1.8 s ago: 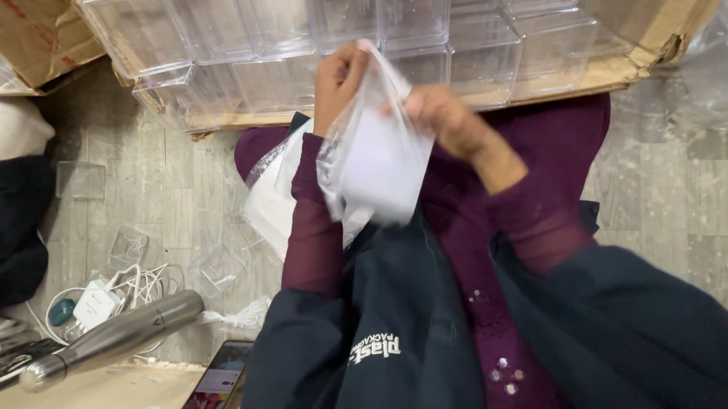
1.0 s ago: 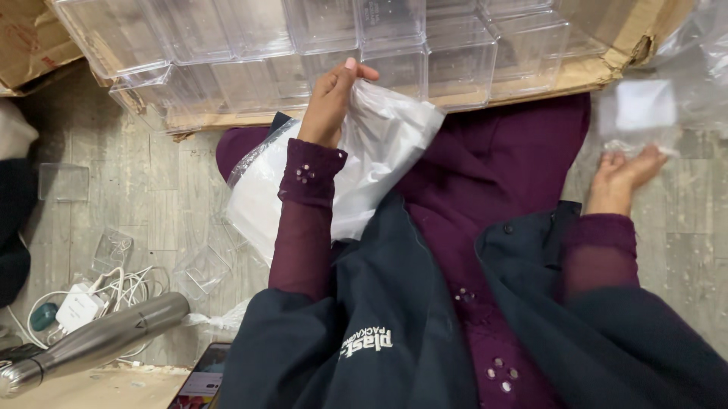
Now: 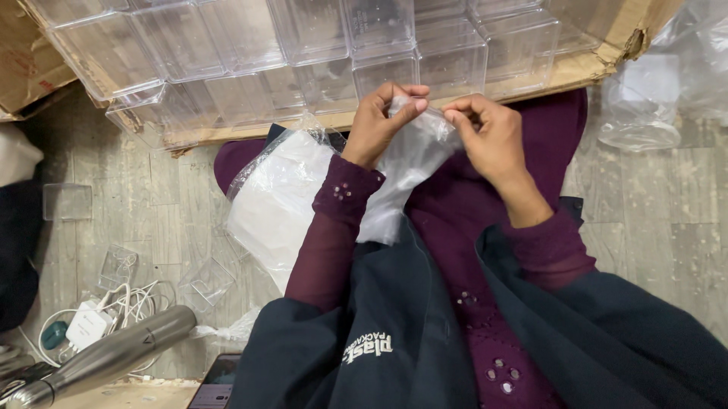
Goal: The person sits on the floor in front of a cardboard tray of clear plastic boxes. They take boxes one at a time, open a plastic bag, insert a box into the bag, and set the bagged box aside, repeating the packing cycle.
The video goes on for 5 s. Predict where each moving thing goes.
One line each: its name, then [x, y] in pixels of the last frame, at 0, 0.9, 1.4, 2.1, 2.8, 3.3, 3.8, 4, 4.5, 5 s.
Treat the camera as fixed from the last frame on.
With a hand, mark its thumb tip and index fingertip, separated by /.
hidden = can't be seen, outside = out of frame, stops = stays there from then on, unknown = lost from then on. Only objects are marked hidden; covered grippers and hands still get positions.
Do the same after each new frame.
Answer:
clear plastic box: [450, 59] [450, 59] [450, 59] outside [342, 50] [445, 42] outside outside stops
clear plastic bag: [423, 136] [449, 121] [436, 106] outside [300, 15] [430, 22] [609, 16] outside stops
clear plastic bag: hidden hidden hidden hidden hidden hidden hidden hidden [232, 36] [254, 38]
bunch of clear plastic bags: [398, 176] [417, 163] [398, 160] [355, 54] [275, 105] [288, 99] [305, 71] [299, 63] [251, 97] [252, 108]
left hand: [420, 105]/[412, 107] [439, 83]/[447, 82] [422, 70]/[425, 89] outside outside outside outside outside [241, 3]/[241, 11] outside/[245, 11]
right hand: [451, 111]/[451, 106] [469, 95]/[468, 89] [472, 61]/[465, 67] outside outside outside outside outside outside outside/[307, 20]

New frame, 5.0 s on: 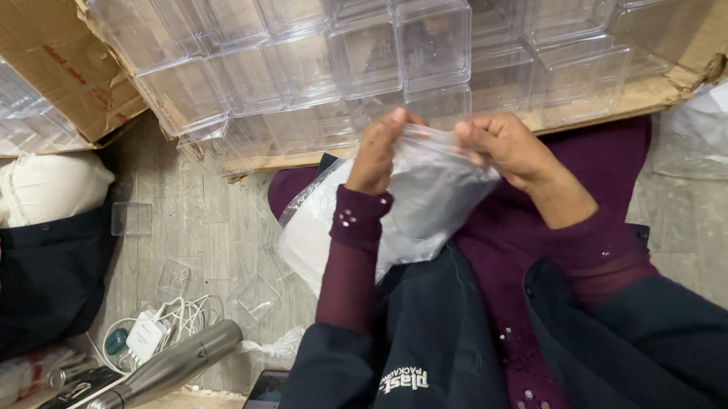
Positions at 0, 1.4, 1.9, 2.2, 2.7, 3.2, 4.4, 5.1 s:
clear plastic box: [432, 45] [436, 215] outside stops
clear plastic bag: [441, 176] [428, 192] outside stops
clear plastic box: [438, 105] [438, 105] [438, 105] [438, 105] [438, 105] [438, 105] [439, 105] [471, 213]
clear plastic bag: hidden hidden hidden hidden hidden [468, 168] [470, 166] [464, 206]
bunch of clear plastic bags: [415, 216] [375, 233] [442, 201] [465, 182] [440, 211] [444, 221] [418, 237] [436, 227]
left hand: [399, 118]/[414, 135] [411, 82]/[414, 78] [436, 118]/[450, 122] [460, 125]/[471, 119] [453, 135]/[464, 124] [454, 129]/[465, 130] [410, 130]/[410, 112] [519, 118]/[514, 114]
right hand: [466, 125]/[463, 138] [443, 155]/[426, 154] outside [641, 279]/[515, 208] [454, 166]/[463, 110] [506, 126]/[502, 120] [487, 130]/[486, 106] [545, 163]/[510, 166]

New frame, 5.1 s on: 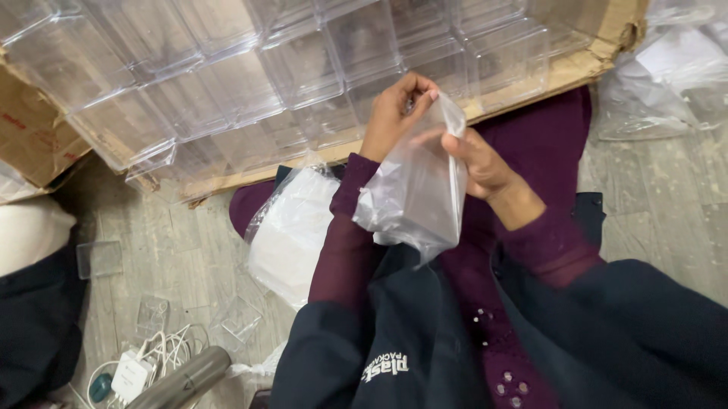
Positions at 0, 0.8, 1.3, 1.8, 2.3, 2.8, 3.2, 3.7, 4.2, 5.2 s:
clear plastic box: [423, 193] [685, 59] [685, 59] [685, 59] [685, 59] [685, 59] [685, 59] hidden hidden hidden
clear plastic bag: [415, 187] [676, 81] [676, 81] [676, 81] [676, 81] [676, 81] [676, 81] hidden hidden hidden
clear plastic box: [506, 62] [506, 62] [506, 62] [506, 62] [512, 45] [515, 116] [529, 170] [690, 39] outside hidden
clear plastic bag: hidden hidden [445, 138] [473, 126] [520, 75] [526, 118] [565, 148] outside outside hidden
clear plastic bag: hidden hidden hidden hidden [452, 154] [456, 167] [442, 145] [533, 69] [525, 26] outside
bunch of clear plastic bags: [375, 207] [455, 162] [428, 177] [432, 175] hidden hidden hidden hidden hidden hidden
left hand: [430, 94]/[427, 91] [450, 74]/[477, 80] [440, 97]/[447, 91] [442, 83]/[450, 97] [483, 35]/[478, 16] [490, 80]/[484, 81] [581, 72]/[564, 69] outside outside outside
right hand: [457, 130]/[430, 139] [537, 101]/[563, 51] [467, 111]/[463, 103] [518, 100]/[504, 103] [577, 17]/[561, 4] [550, 95]/[553, 88] [624, 119]/[586, 117] outside/[720, 46] outside outside

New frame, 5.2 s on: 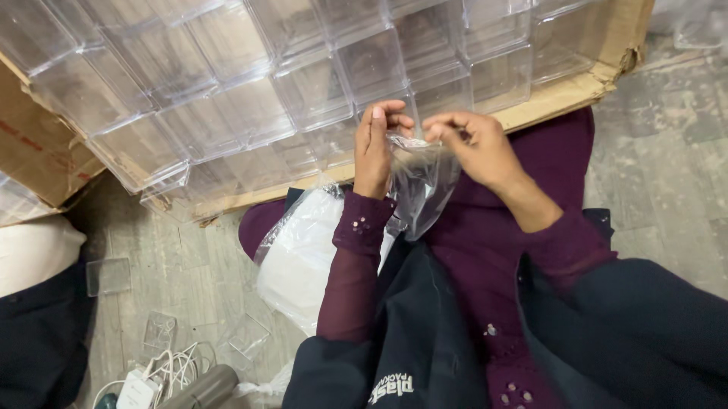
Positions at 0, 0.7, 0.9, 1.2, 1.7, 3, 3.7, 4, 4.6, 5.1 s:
clear plastic box: [498, 77] [498, 77] [498, 77] [498, 77] [498, 77] [497, 146] [692, 107] hidden hidden hidden
clear plastic bag: [421, 184] [431, 183] [439, 184] [438, 184] [448, 184] [493, 165] [690, 106] hidden hidden hidden
wrapped pack of white plastic bags: [298, 256] [298, 256] [298, 256] [298, 256] [298, 256] [298, 256] [359, 245] [360, 244] [358, 247] [364, 249]
left hand: [377, 109]/[402, 106] [394, 109]/[410, 102] [415, 116]/[418, 102] [418, 125]/[419, 108] [441, 128]/[445, 139] [454, 122]/[452, 124] [315, 187]/[300, 177] [319, 185]/[311, 185] [316, 181]/[311, 183] [331, 166]/[330, 158]
right hand: [431, 133]/[423, 120] [443, 133]/[437, 128] [445, 140]/[442, 124] [455, 135]/[448, 126] [471, 123]/[463, 121] [528, 116]/[516, 112] outside [674, 62]/[724, 37] [383, 208]/[381, 196] [388, 198]/[391, 189]

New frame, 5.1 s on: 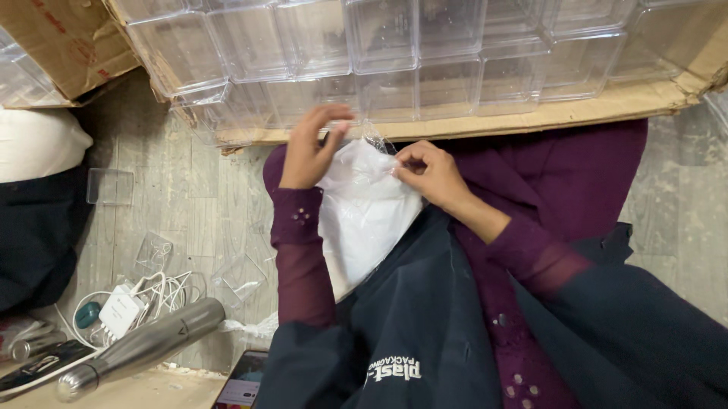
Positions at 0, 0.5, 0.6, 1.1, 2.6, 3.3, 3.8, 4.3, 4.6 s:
wrapped pack of white plastic bags: [362, 214] [360, 225] [360, 231] [322, 259] [285, 267] stops
bunch of whitish plastic bags: [370, 176] [403, 163] [410, 152] [471, 22] [392, 167] [397, 159] [350, 152] [297, 135] [323, 135]
clear plastic box: [381, 36] [381, 36] [381, 36] [381, 36] [381, 36] [381, 36] [381, 36] [395, 44] [429, 101]
clear plastic bag: hidden hidden hidden hidden hidden [403, 118] [400, 85] [398, 92] [428, 114]
left hand: [348, 127]/[348, 119] [390, 173]/[386, 163] [388, 173]/[383, 165] [337, 165]/[339, 159] [369, 99]/[367, 100] [369, 85]/[380, 97] [353, 58]/[339, 66] [355, 49]/[355, 13] [395, 59]/[401, 50]
right hand: [394, 172]/[398, 165] [430, 133]/[432, 131] [430, 136]/[428, 133] [576, 13]/outside [399, 105]/[399, 104] [398, 83]/[390, 79] [439, 15]/[431, 14] [449, 41]/[432, 22] [477, 55]/[476, 48]

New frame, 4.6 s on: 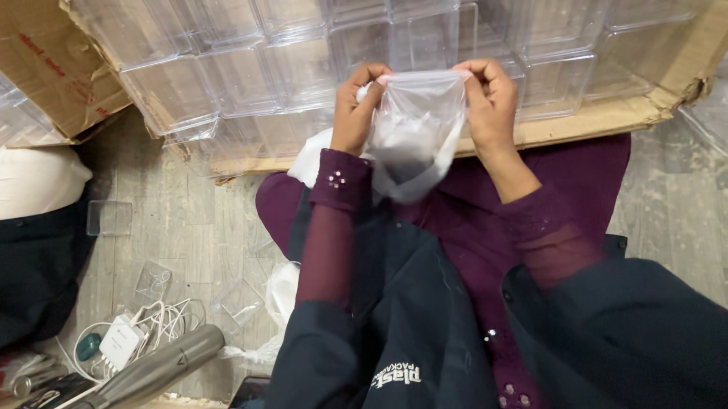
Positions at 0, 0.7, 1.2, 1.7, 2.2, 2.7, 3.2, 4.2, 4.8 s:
bunch of whitish plastic bags: [316, 157] [375, 151] [377, 128] [399, 78] [380, 171] [372, 183] [312, 198] [309, 185] [213, 280]
clear plastic box: [419, 119] [582, 106] [720, 97] hidden hidden hidden hidden hidden hidden
clear plastic bag: [416, 134] [586, 110] [716, 105] [708, 121] stops
clear plastic box: [425, 40] [425, 40] [425, 40] [426, 14] [444, 108] [504, 115] [493, 112] [498, 117] [500, 113]
clear plastic lid: hidden hidden hidden hidden hidden [369, 113] [312, 126] [316, 129] [243, 230]
left hand: [383, 81]/[389, 72] [413, 84]/[404, 75] [378, 59]/[375, 53] [390, 6]/outside [395, 112]/[390, 101] [400, 129]/[394, 117] [326, 137]/[316, 131] [308, 136]/[288, 131] [213, 229]/[201, 217]
right hand: [463, 73]/[460, 66] [635, 124]/[639, 87] outside [454, 12]/outside [467, 127]/[495, 80] [517, 139]/[540, 96] [454, 104]/[455, 72] [458, 86]/[455, 74] [428, 108]/[424, 91]

